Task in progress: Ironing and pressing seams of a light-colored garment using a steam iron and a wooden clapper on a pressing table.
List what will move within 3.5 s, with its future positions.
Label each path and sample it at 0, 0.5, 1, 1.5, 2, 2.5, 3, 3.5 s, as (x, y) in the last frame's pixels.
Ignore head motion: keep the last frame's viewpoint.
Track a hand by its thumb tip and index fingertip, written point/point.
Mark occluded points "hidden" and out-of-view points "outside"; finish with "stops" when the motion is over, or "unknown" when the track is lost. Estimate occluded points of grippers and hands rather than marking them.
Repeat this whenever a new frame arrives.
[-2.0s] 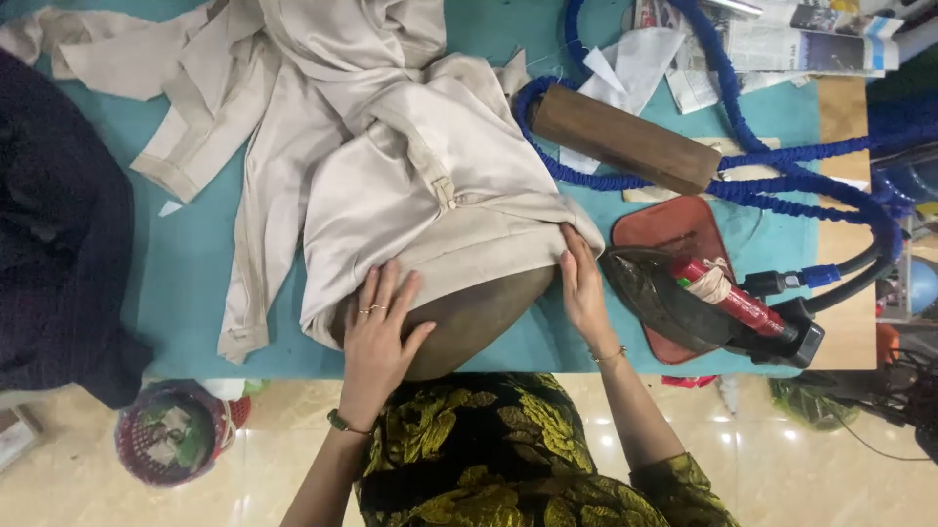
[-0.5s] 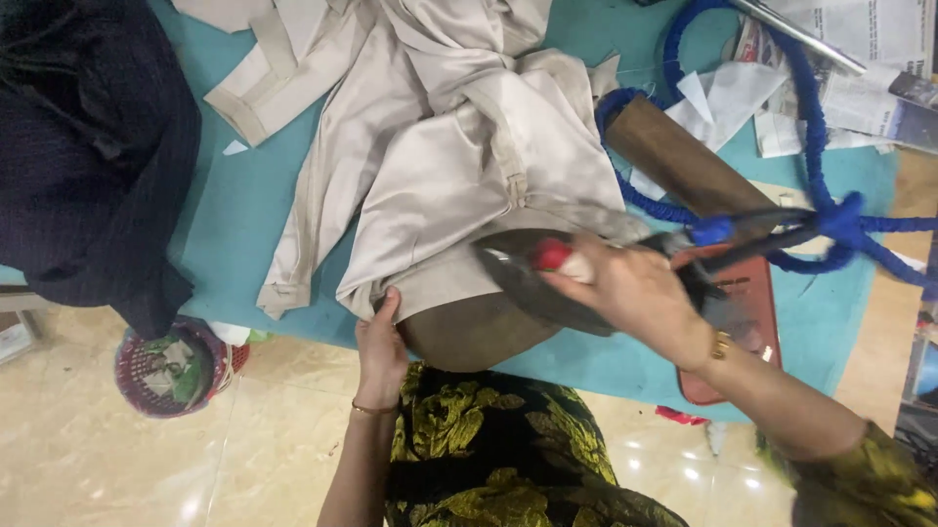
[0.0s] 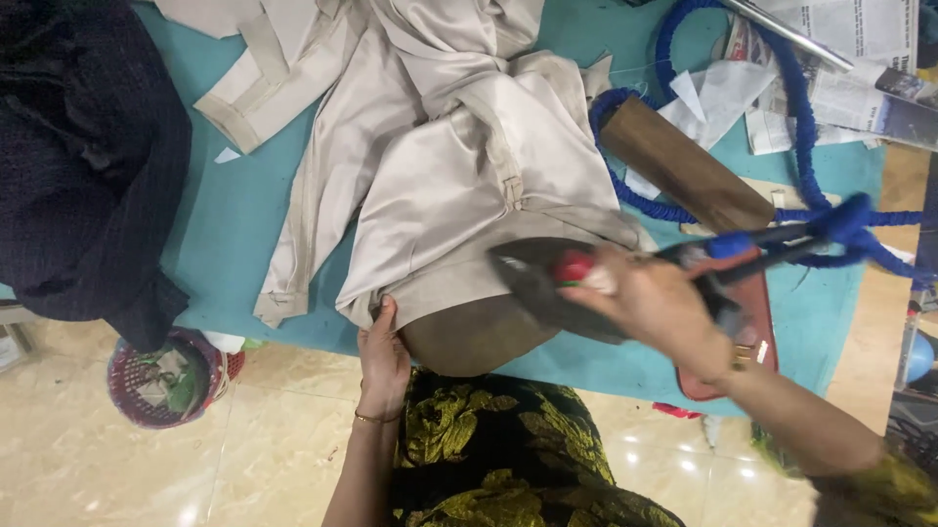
steam iron with red handle: (601, 290) (679, 299) (598, 286) (647, 290) (525, 299) (693, 307) (520, 284) (594, 278)
right hand: (563, 304)/(596, 265) (660, 269)/(693, 260) (558, 295)/(591, 262) (625, 285)/(654, 257) (481, 323)/(515, 283) (679, 284)/(706, 258) (483, 314)/(506, 269) (564, 286)/(597, 251)

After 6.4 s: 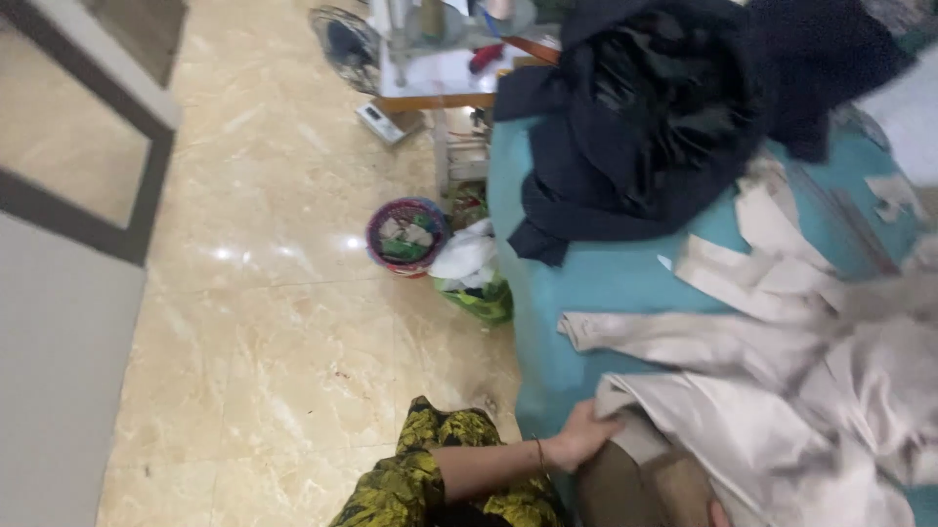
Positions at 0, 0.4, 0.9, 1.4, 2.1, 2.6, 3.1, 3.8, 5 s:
light beige satin garment: (777, 446) (767, 524) (789, 476) (791, 478) outside outside outside outside outside
wooden clapper block: (683, 490) outside outside outside stops
left hand: (624, 419)/(623, 408) (634, 438)/(619, 407) (649, 484)/(662, 439) (637, 455)/(672, 463) outside/(766, 484) (829, 434)/(791, 363) outside (931, 284)/(905, 291) outside
right hand: outside/(722, 479) outside outside outside outside outside outside outside outside

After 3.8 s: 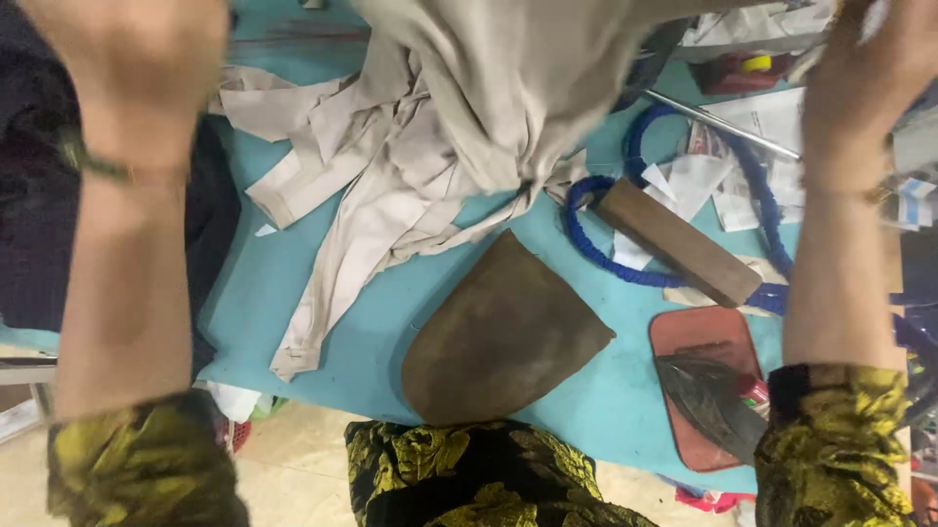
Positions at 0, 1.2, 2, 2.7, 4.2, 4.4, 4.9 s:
light beige satin garment: (506, 73) (545, 243) (530, 244) (527, 247) (517, 241) (509, 249) (512, 248)
steam iron with red handle: (733, 403) (733, 403) (733, 403) (763, 416) (573, 312) (595, 331) (540, 331)
left hand: (291, 120)/(297, 138) (525, 379)/(530, 324) (446, 339)/(437, 314) (549, 247)/(563, 214) (417, 338)/(408, 351) (412, 341)/(402, 356) (399, 351)/(388, 373)
right hand: (856, 31)/outside (678, 255)/(702, 227) (624, 372)/(648, 337) (746, 421)/(753, 375) (532, 297)/(560, 269) (570, 318)/(592, 294) (506, 339)/(532, 312)

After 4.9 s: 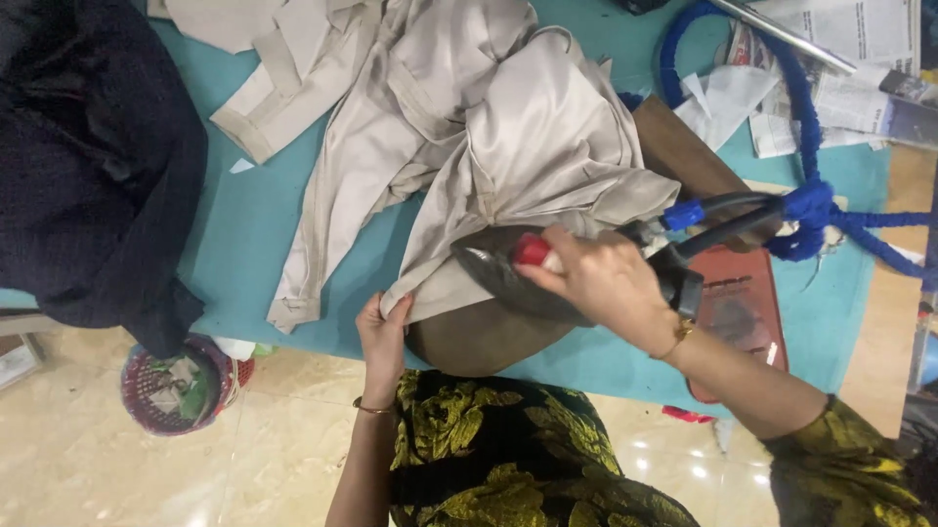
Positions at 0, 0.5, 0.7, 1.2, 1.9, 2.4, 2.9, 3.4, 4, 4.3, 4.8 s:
steam iron with red handle: (564, 271) (623, 277) (556, 272) (684, 277) (592, 263) (668, 281) (625, 272) (587, 284) (655, 307) (619, 286) (605, 287)
right hand: (528, 281)/(556, 250) (593, 284)/(621, 253) (512, 304)/(539, 269) (662, 250)/(683, 233) (501, 275)/(550, 247) (602, 290)/(635, 262) (565, 283)/(598, 248) (522, 304)/(554, 269) (588, 310)/(619, 276) (543, 292)/(575, 258) (537, 294)/(568, 261)

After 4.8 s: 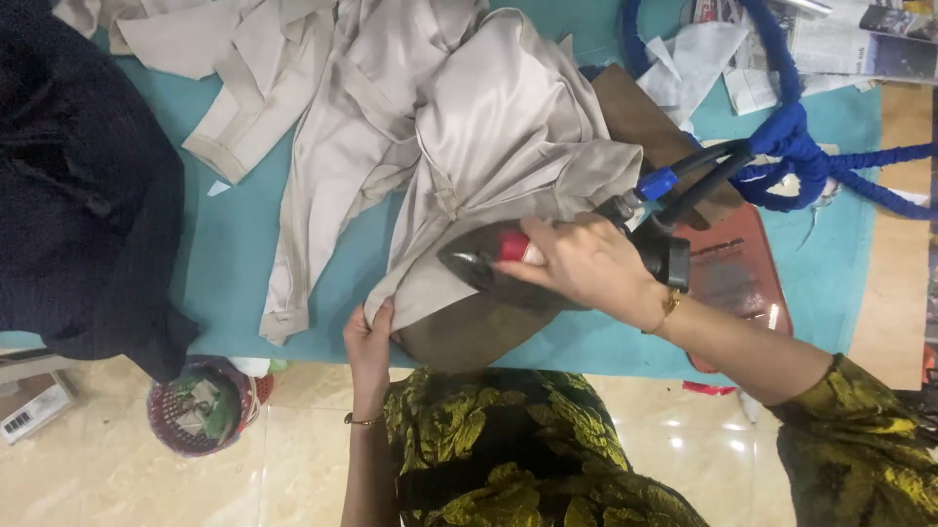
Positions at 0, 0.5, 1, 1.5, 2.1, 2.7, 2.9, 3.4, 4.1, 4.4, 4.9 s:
light beige satin garment: (506, 161) (505, 164) (502, 161) (502, 163) (490, 157) (494, 172) (503, 164) (460, 174) (452, 168) (518, 134) (508, 143)
steam iron with red handle: (554, 261) (659, 271) (791, 308) stops
wooden clapper block: (657, 141) (657, 141) (657, 141) (655, 137) (485, 266) (604, 138) (694, 109) (692, 122) stops
left hand: (385, 297)/(392, 314) (389, 290)/(394, 311) (389, 298)/(388, 294) (388, 301)/(388, 312) (382, 304)/(390, 317) (388, 297)/(383, 312) (392, 293)/(376, 287) (251, 267)/(276, 250) (375, 249)/(382, 250) (321, 221)/(345, 205) (361, 229)/(379, 234)
right hand: (505, 277)/(535, 240) (636, 251)/(661, 233) (769, 287)/(798, 288) (637, 172)/(657, 100) (512, 297)/(461, 277) (605, 181)/(605, 118) (671, 133)/(693, 78) (623, 249)/(643, 221) (568, 177)/(563, 161) (637, 172)/(649, 153) (634, 202)/(651, 167)

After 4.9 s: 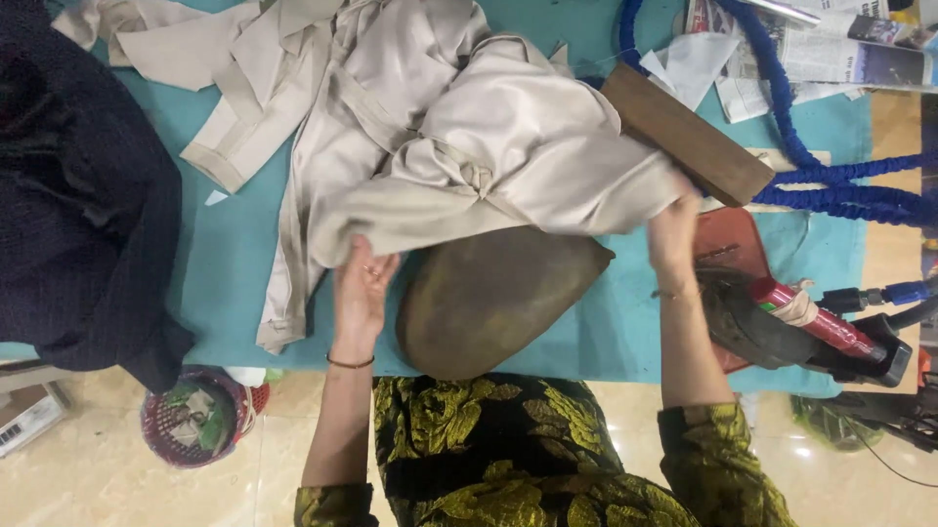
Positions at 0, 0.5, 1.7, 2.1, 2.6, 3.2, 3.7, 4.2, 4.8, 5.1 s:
light beige satin garment: (506, 154) (518, 198) (527, 184) (514, 167) (519, 170) (520, 179) (512, 181) (501, 174) (496, 171) (514, 172)
steam iron with red handle: (784, 322) (784, 322) (784, 322) (784, 322) (784, 322) (774, 318) (662, 307) (562, 253) (515, 262) (581, 260)
left hand: (359, 240)/(377, 245) (416, 354)/(377, 342) (497, 268)/(489, 231) (485, 222)/(486, 188) (524, 273)/(521, 225) (479, 296)/(454, 251) (423, 308)/(410, 280) (407, 315)/(396, 298) (371, 323)/(388, 309) (332, 361)/(356, 343)
right hand: (631, 212)/(647, 177) (659, 261)/(684, 257) (579, 304)/(587, 276) (584, 207)/(585, 196) (549, 270)/(556, 223) (755, 326)/(784, 278) (644, 309)/(659, 272) (529, 270)/(550, 236) (464, 288)/(504, 259) (536, 278)/(562, 245)

